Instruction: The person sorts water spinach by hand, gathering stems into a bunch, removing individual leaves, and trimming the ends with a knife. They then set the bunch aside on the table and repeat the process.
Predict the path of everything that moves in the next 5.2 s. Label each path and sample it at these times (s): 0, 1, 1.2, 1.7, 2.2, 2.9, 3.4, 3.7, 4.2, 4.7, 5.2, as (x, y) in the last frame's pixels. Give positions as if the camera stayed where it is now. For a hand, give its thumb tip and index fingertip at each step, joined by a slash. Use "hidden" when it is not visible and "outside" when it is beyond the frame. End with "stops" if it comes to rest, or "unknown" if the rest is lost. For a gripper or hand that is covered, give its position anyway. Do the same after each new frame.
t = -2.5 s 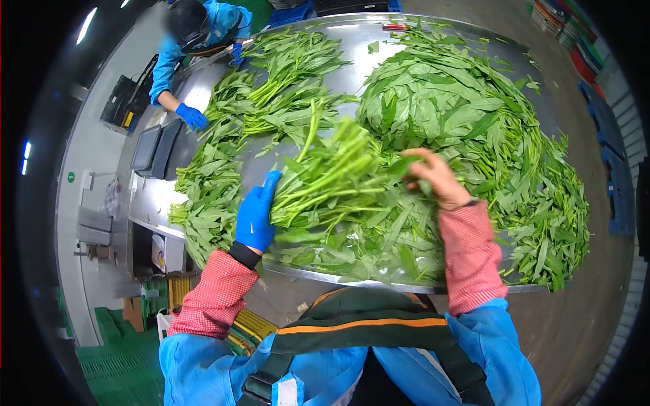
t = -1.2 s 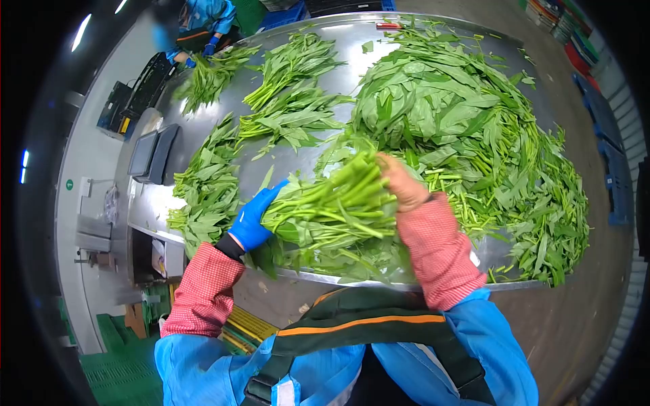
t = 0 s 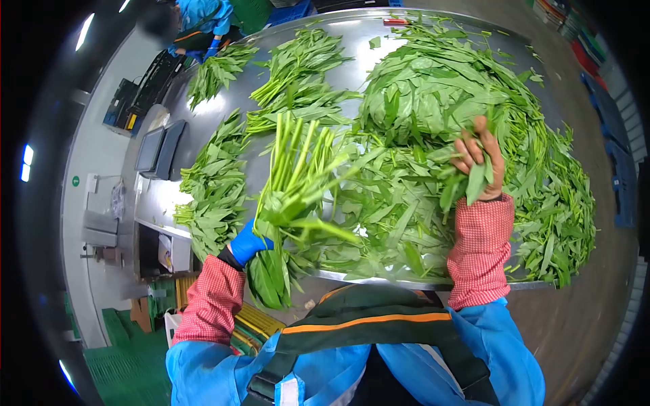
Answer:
bunch of water spinach: (286, 203) (295, 228) (300, 229) (289, 209) (295, 201) (297, 194) (295, 197) (301, 198) (303, 198) (301, 195) (281, 193)
left hand: (274, 246)/(276, 215) (284, 280)/(297, 257) (288, 277)/(300, 248) (281, 253)/(281, 224) (270, 237)/(268, 201) (276, 223)/(269, 191) (274, 229)/(267, 197) (280, 229)/(273, 195) (262, 225)/(271, 189) (254, 220)/(264, 185) (269, 226)/(256, 194)
right hand: (471, 136)/(449, 129) (397, 132)/(399, 135) (350, 163)/(358, 147) (389, 146)/(387, 147) (387, 158)/(380, 164) (404, 151)/(404, 167) (416, 171)/(408, 176) (369, 190)/(365, 174) (379, 180)/(378, 185) (355, 178)/(365, 176) (381, 205)/(383, 184)

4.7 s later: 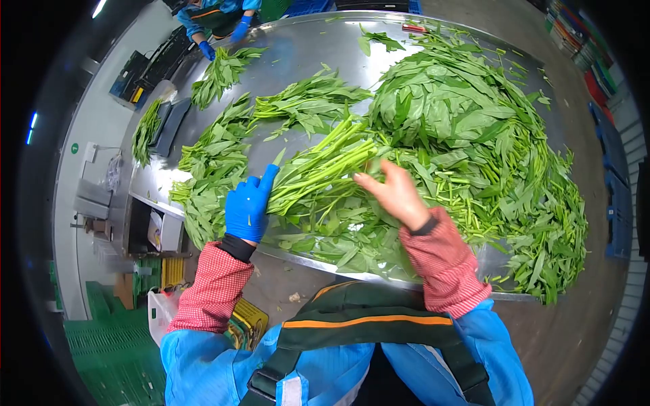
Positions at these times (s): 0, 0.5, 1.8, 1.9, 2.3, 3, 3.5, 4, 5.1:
bunch of water spinach: (307, 181) (285, 178) (306, 214) (303, 213) (302, 206) (292, 200) (308, 201) (308, 205) (291, 205)
left hand: (256, 200)/(272, 166) (269, 209)/(260, 175) (293, 257)/(308, 240) (290, 259)/(307, 242) (293, 252)/(297, 219) (284, 236)/(289, 215) (295, 246)/(301, 208) (296, 248)/(301, 213) (282, 248)/(284, 211)
right hand: (363, 169)/(371, 170) (384, 199)/(388, 180) (387, 129)/(383, 130) (387, 128)/(385, 127) (364, 180)/(372, 169) (373, 179)/(368, 176) (351, 196)/(373, 171) (344, 214)/(367, 199) (400, 167)/(394, 166)

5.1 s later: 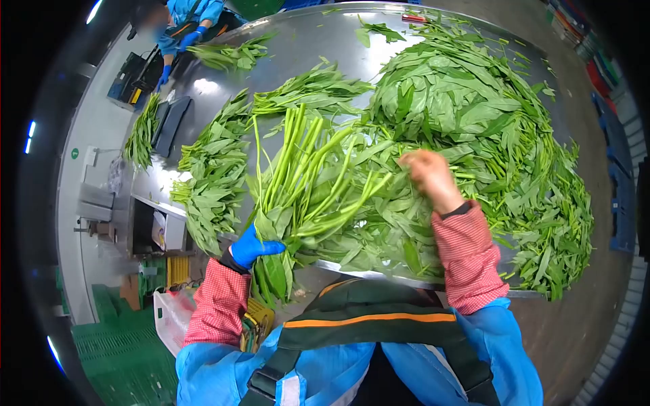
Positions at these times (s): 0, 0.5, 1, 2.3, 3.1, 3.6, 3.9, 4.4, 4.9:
bunch of water spinach: (290, 205) (319, 193) (293, 192) (328, 219) (314, 204) (303, 218) (305, 229) (289, 135) (308, 188)
left hand: (283, 249)/(284, 211) (285, 228)/(287, 188) (250, 214)/(263, 181) (325, 266)/(333, 238) (334, 245)/(331, 219) (335, 225)/(324, 200) (300, 239)/(277, 210) (270, 215)/(300, 206) (302, 238)/(326, 236)
right hand: (403, 163)/(396, 163) (360, 171)/(355, 162) (447, 160)/(435, 141) (375, 142)/(327, 141) (257, 162)/(251, 164) (223, 187)/(223, 173) (247, 111)/(249, 93) (273, 215)/(263, 213) (322, 252)/(335, 250)

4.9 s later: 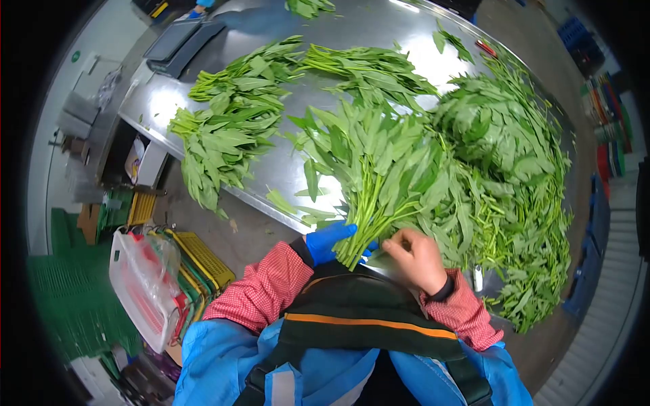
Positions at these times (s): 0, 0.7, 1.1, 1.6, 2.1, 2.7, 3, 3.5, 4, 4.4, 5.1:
bunch of water spinach: (374, 173) (375, 172) (378, 137) (359, 170) (370, 158) (371, 166) (365, 167) (371, 168) (346, 71) (334, 115) (345, 75)
left hand: (355, 226)/(372, 228) (368, 234)/(374, 235) (368, 223)/(371, 216) (373, 235)/(378, 230) (366, 240)/(357, 217) (366, 238)/(366, 233) (376, 233)/(379, 230) (379, 236)/(383, 229) (338, 180)/(340, 177) (328, 186)/(328, 185) (277, 127)/(294, 108)
right hand: (380, 248)/(389, 247) (375, 232)/(374, 236) (394, 205)/(387, 212) (371, 210)/(375, 230) (371, 211)/(382, 206) (374, 237)/(378, 233) (468, 195)/(463, 192) (390, 212)/(395, 211) (400, 228)/(403, 225) (406, 159)/(408, 146) (416, 129)/(421, 125)

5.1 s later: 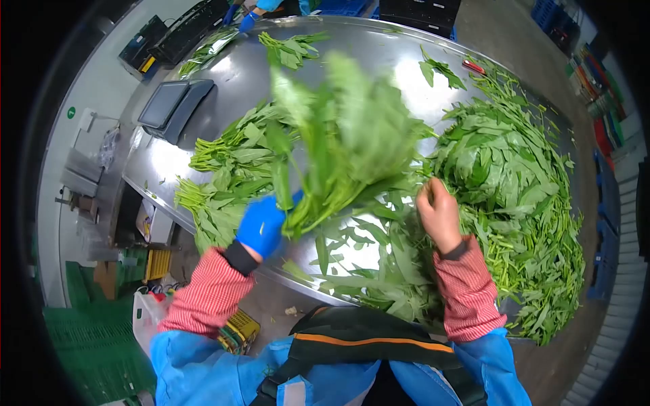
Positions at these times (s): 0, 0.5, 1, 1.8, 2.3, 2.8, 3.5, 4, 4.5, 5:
bunch of water spinach: (340, 152) (324, 79) (306, 60) (313, 61) stops
bunch of water spinach: hidden hidden hidden hidden (564, 174) (547, 164) (556, 167) (546, 142) (539, 141) (563, 140)
left hand: (283, 215)/(296, 195) (253, 60)/(268, 46) (275, 79)/(274, 80) (366, 184)/(376, 155) (442, 278)/(449, 264) (456, 277)/(448, 267) (443, 277)/(432, 267) (446, 274)/(435, 266) (446, 267)/(441, 267) (430, 270)/(427, 263)
right hand: (417, 196)/(422, 190) (399, 213)/(403, 215) (377, 209)/(380, 209) (402, 242)/(406, 222) (571, 221)/(580, 214) (560, 203)/(565, 186) (575, 192)/(577, 185) (562, 176)/(566, 167) (556, 177)/(559, 171) (584, 172)/(587, 164)

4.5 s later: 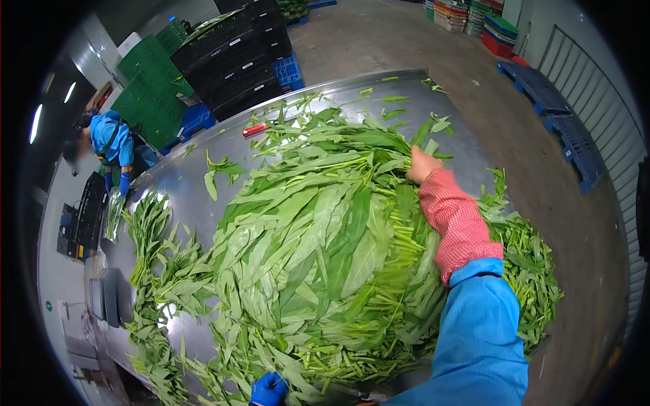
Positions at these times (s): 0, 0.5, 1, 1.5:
bunch of water spinach: (355, 150) (362, 130) (350, 65) (224, 327)
left hand: (284, 382)/(283, 381) (284, 382)/(281, 375) (282, 392)/(274, 379) (220, 404)/(219, 400)
right hand: (411, 173)/(414, 157) (431, 139)/(433, 121) (438, 121)/(431, 97) (227, 393)/(224, 385)

